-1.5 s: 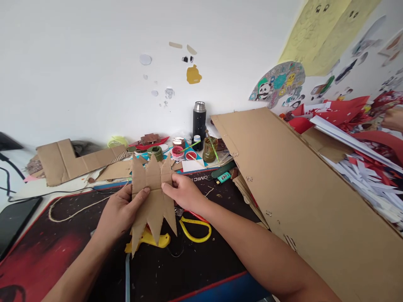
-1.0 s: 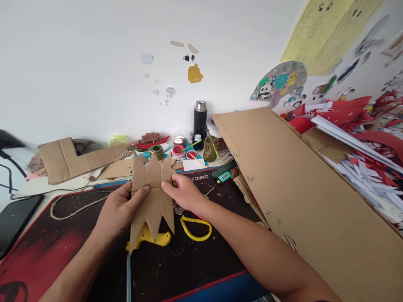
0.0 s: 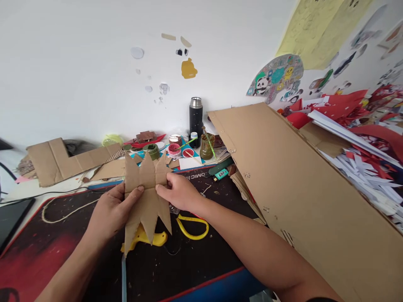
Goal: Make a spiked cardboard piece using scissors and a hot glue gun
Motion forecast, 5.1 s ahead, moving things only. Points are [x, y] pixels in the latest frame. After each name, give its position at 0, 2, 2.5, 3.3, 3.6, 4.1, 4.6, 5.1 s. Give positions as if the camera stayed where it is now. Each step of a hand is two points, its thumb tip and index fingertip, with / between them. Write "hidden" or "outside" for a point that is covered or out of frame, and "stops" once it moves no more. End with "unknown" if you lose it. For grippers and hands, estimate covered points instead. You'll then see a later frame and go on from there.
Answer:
spiked cardboard piece: [147, 197] [147, 193] [147, 190] [146, 191] [147, 192] [146, 188] [148, 185] [147, 184]
left hand: [148, 185]/[144, 187] [149, 184]/[146, 187] [145, 183]/[148, 186] [147, 184]/[146, 186] [149, 186]/[148, 186] [147, 184]/[144, 184] [138, 178]/[142, 183] [147, 186]/[147, 187]

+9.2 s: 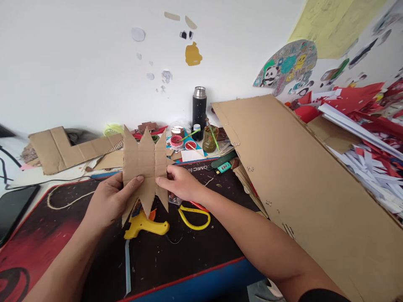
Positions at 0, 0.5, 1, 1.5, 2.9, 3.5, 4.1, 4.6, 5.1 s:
right hand: [154, 181]/[156, 181] [156, 181]/[157, 180] [156, 180]/[158, 180] [155, 183]/[155, 182] [153, 185]/[154, 186] [152, 187]/[156, 186] [149, 171]/[157, 175] [171, 155]/[170, 162] [171, 155]/[174, 170]

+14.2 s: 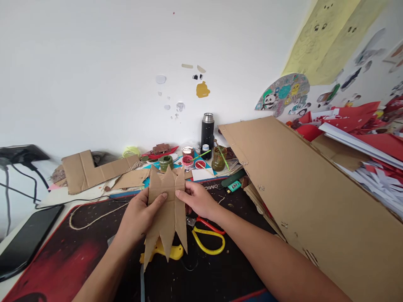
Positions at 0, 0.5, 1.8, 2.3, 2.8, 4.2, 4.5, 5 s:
spiked cardboard piece: [167, 210] [169, 209] [172, 197] [171, 193] [166, 189] [165, 187] [160, 186] [161, 186]
left hand: [170, 191]/[167, 189] [171, 191]/[168, 190] [171, 189]/[172, 189] [170, 190]/[168, 189] [165, 187]/[163, 184] [164, 185]/[163, 184] [158, 183]/[157, 180] [159, 183]/[158, 181]
right hand: [174, 192]/[175, 194] [175, 191]/[174, 192] [180, 185]/[181, 188] [178, 192]/[179, 194] [174, 193]/[174, 196] [174, 194]/[176, 197] [171, 194]/[173, 199] [172, 195]/[174, 200]

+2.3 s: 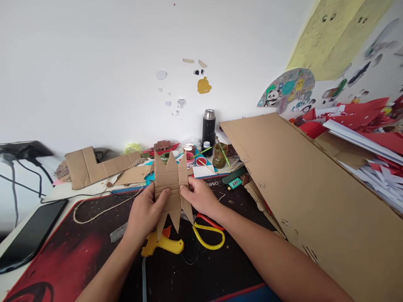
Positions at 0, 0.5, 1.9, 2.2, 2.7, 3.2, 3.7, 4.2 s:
spiked cardboard piece: [172, 190] [166, 185] [165, 184] [161, 182] [162, 182] [166, 185] [170, 190] [171, 209]
left hand: [171, 187]/[169, 185] [165, 183]/[164, 181] [165, 182]/[164, 180] [159, 179]/[158, 177] [160, 180]/[159, 177] [165, 182]/[163, 180] stops
right hand: [179, 189]/[180, 191] [175, 190]/[175, 192] [174, 191]/[177, 194] [172, 191]/[174, 195] [173, 191]/[175, 197] [175, 179]/[183, 191] [174, 185]/[174, 189] [170, 192]/[170, 193]

